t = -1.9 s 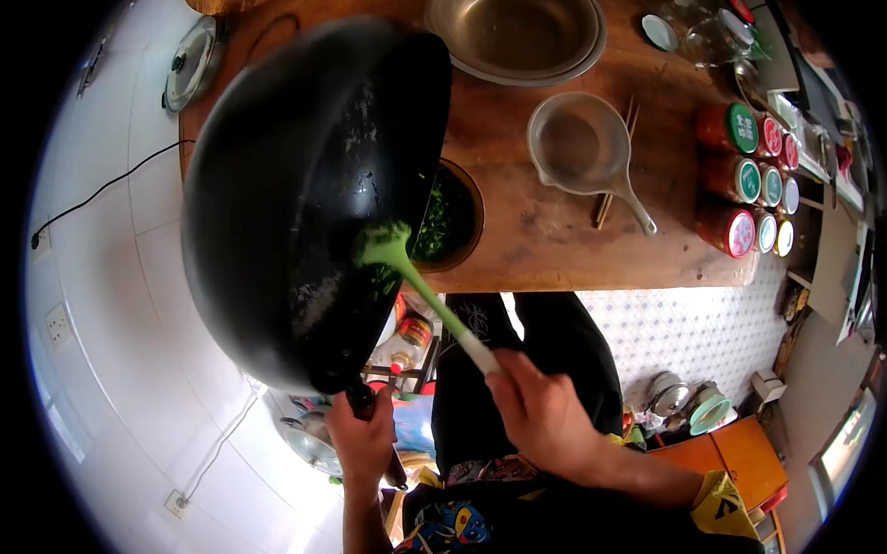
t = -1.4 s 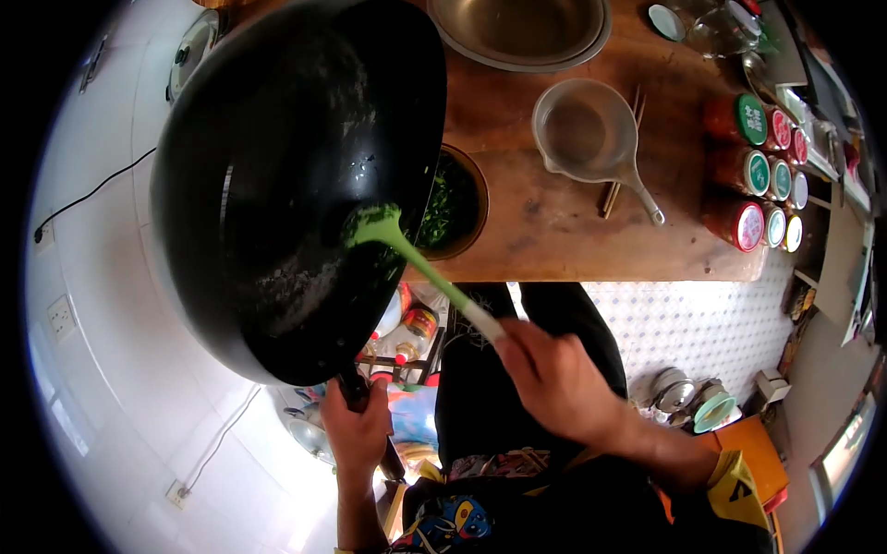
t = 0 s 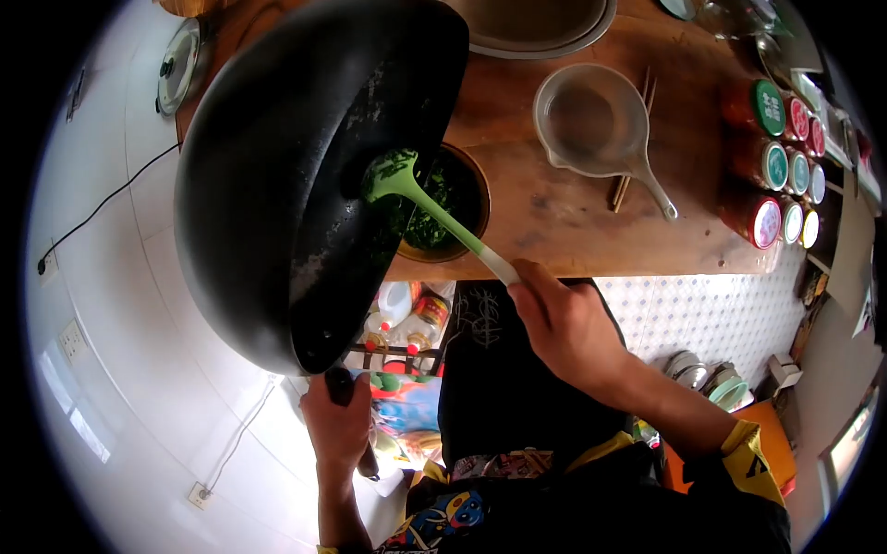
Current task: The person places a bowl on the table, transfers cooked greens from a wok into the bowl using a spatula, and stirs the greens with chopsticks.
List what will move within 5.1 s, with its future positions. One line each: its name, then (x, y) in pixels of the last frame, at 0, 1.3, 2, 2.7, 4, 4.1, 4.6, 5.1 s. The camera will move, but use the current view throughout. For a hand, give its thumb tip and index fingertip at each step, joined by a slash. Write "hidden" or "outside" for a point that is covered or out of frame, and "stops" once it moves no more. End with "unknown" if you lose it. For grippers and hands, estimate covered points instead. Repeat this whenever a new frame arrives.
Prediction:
black wok: (316, 187) (313, 185) (266, 212) (211, 276) (235, 169) stops
green spatula with white handle: (446, 222) (482, 265) (519, 248) (276, 260) (423, 270) (409, 277) (446, 295) (419, 328)
pair of wooden chopsticks: (638, 144) (638, 144) (638, 144) (638, 144) (638, 144) (638, 144) (638, 144) (656, 132)
left hand: (365, 380)/(355, 379) (371, 377)/(353, 367) (356, 399)/(344, 402) (300, 402)/(296, 407) (247, 281)/(247, 277) (254, 308)/(260, 299) (450, 330)/(465, 327) (418, 370)/(439, 366)
right hand: (516, 292)/(523, 278) (546, 334)/(555, 315) (597, 345)/(590, 326) (329, 311)/(339, 293) (463, 355)/(484, 348) (454, 370)/(473, 361) (530, 358)/(525, 343) (638, 216)/(630, 200)

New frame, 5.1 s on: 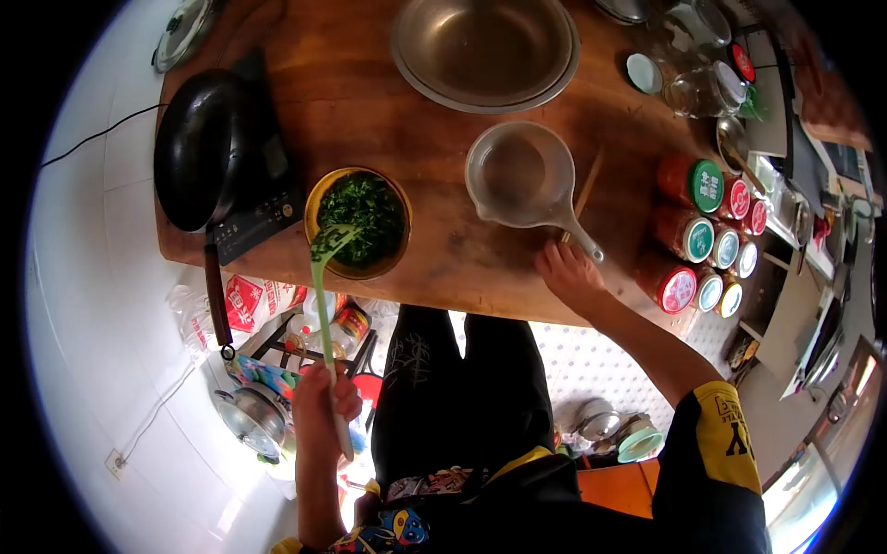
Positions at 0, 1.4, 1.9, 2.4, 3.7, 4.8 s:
green spatula with white handle: (326, 332) (323, 311) (355, 305) (364, 311) (362, 306) (374, 312)
pair of wooden chopsticks: (585, 194) (457, 213) (410, 221) (423, 210) (432, 210) (412, 253)
left hand: (319, 369)/(338, 369) (324, 357)/(329, 356) (349, 357)/(349, 354) (351, 361)/(343, 351) (333, 359)/(326, 353) (350, 365)/(343, 355)
right hand: (550, 267)/(544, 252) (452, 181)/(448, 191) (410, 190)/(396, 207) (420, 158)/(403, 186) (412, 156)/(402, 182) (428, 185)/(409, 211)

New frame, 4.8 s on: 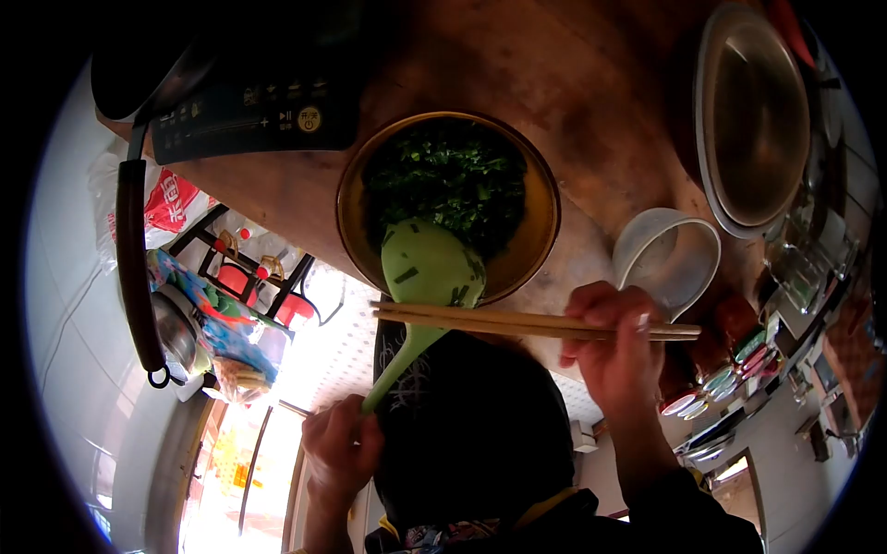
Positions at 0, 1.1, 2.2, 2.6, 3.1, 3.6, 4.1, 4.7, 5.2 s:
green spatula with white handle: (412, 346) (391, 348) (380, 389) (361, 372) (349, 347) (358, 342) (358, 345) (366, 355) (380, 367)
pair of wooden chopsticks: (534, 324) (531, 334) (537, 281) (511, 339) (494, 345) (517, 308) (521, 320) (549, 294) (518, 347)
left hand: (365, 419)/(359, 406) (373, 425)/(368, 412) (341, 415)/(341, 409) (352, 417)/(350, 414) (364, 421)/(376, 425) (374, 427)/(386, 431) (375, 431)/(388, 432) (356, 434)/(387, 454) (351, 448)/(368, 476)
right hand: (656, 304)/(604, 311) (644, 325)/(586, 327) (639, 257)/(583, 271) (647, 303)/(599, 319) (623, 332)/(577, 335) (631, 327)/(593, 321) (631, 326)/(595, 320) (663, 314)/(619, 304) (614, 354)/(556, 340)

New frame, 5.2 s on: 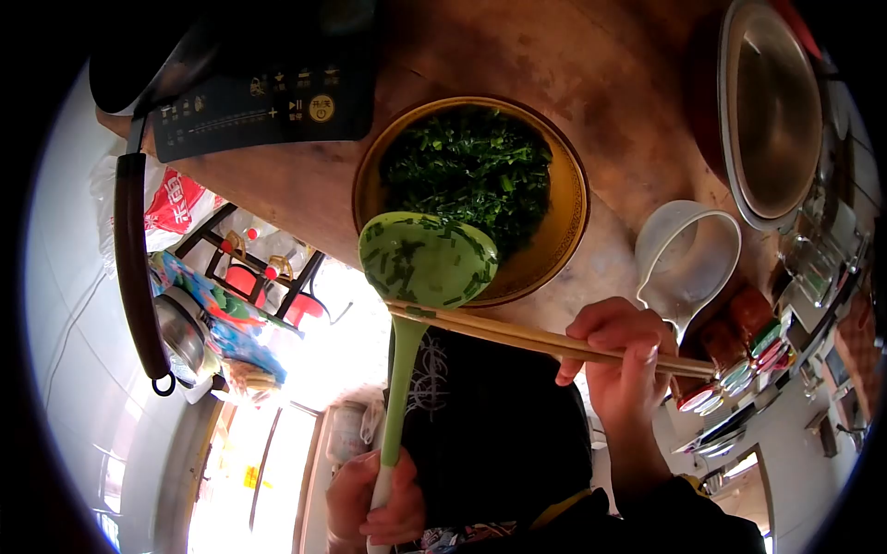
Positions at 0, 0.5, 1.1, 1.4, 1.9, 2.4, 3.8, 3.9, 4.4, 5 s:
green spatula with white handle: (402, 367) (418, 370) (395, 370) (390, 373) (396, 386) (407, 387) (406, 383) (402, 381) (432, 383) (427, 389)
pair of wooden chopsticks: (552, 342) (587, 343) (549, 364) (554, 353) (579, 281) (586, 270) (574, 249) (563, 218) (582, 270) (609, 265)
left hand: (371, 453)/(391, 482) (375, 457)/(389, 485) (361, 450)/(397, 471) (371, 449)/(409, 474) (346, 464)/(365, 487) (353, 452)/(369, 471) (348, 453)/(360, 475) (346, 452)/(357, 474) (371, 454)/(389, 480) (365, 458)/(387, 482)
right hand: (652, 347)/(590, 334) (684, 372)/(629, 342) (606, 374)/(567, 365) (633, 359)/(601, 348) (656, 272)/(620, 274) (671, 235)/(625, 257) (635, 187)/(593, 228) (651, 152)/(602, 192) (666, 209)/(618, 246) (662, 216)/(624, 254)

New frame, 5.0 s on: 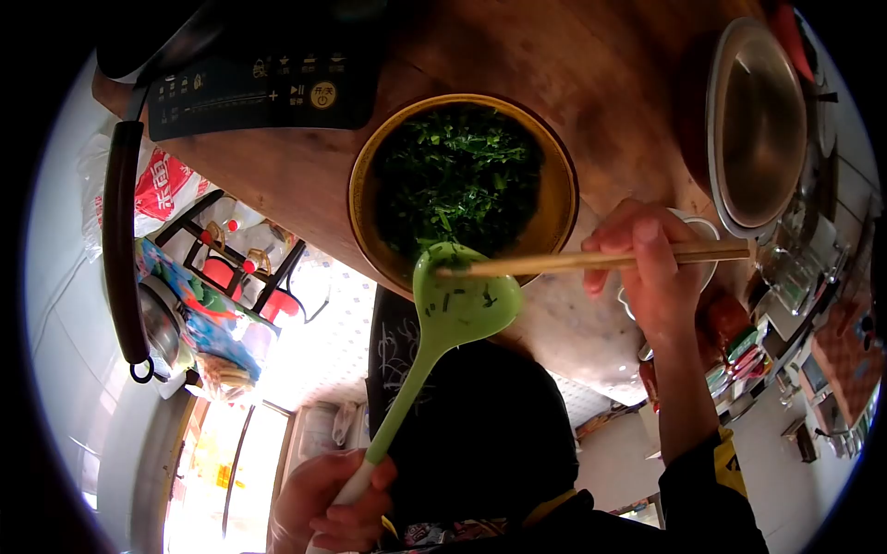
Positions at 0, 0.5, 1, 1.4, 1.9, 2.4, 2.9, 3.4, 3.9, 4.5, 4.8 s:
green spatula with white handle: (414, 379) (404, 380) (392, 375) (402, 386) (392, 390) (375, 395) (122, 282) (188, 39) outside stops
pair of wooden chopsticks: (596, 260) (623, 276) (615, 250) (610, 246) (623, 263) (631, 261) (607, 345) (523, 373) (509, 342) (482, 316) (523, 317)
left hand: (348, 452)/(372, 476) (330, 449)/(359, 472) (324, 447)/(356, 470) (333, 451)/(365, 478) (331, 452)/(357, 474) (323, 459)/(370, 477) (89, 431)/(120, 447) (86, 98)/(122, 94) (256, 295)/(285, 282) (347, 148)/(316, 146) (355, 148)/(316, 147)
right hand: (649, 215)/(610, 251) (672, 222)/(633, 256) (653, 197)/(613, 231) (667, 194)/(621, 229) (687, 206)/(649, 243) (699, 232)/(648, 246) (638, 334)/(607, 323) (535, 359)/(523, 351) (517, 334)/(503, 326) (549, 389)/(546, 374) (586, 399)/(587, 379)

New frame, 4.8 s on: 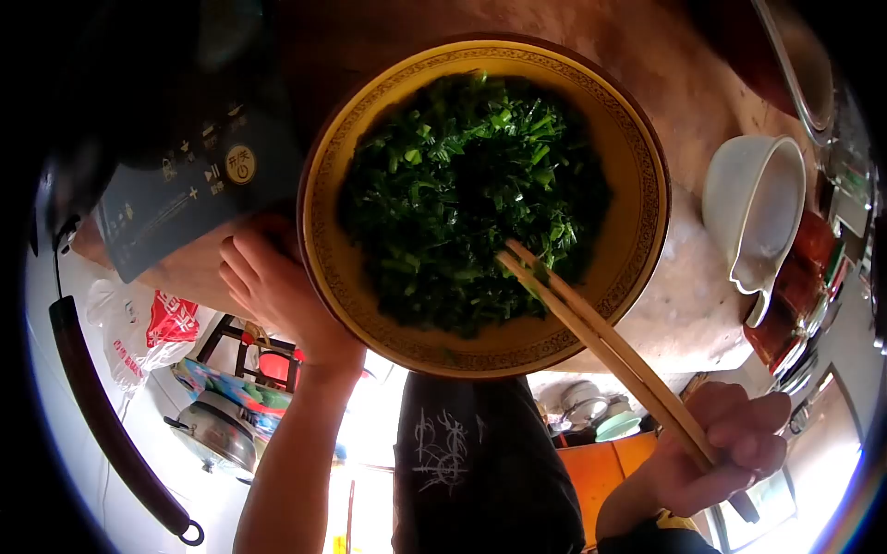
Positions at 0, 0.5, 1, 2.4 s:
pair of wooden chopsticks: (632, 371) (625, 360) (641, 347) (772, 507)
right hand: (740, 469)/(735, 434) (662, 476)/(687, 411) (693, 473)/(704, 393) (837, 403)/(803, 451)

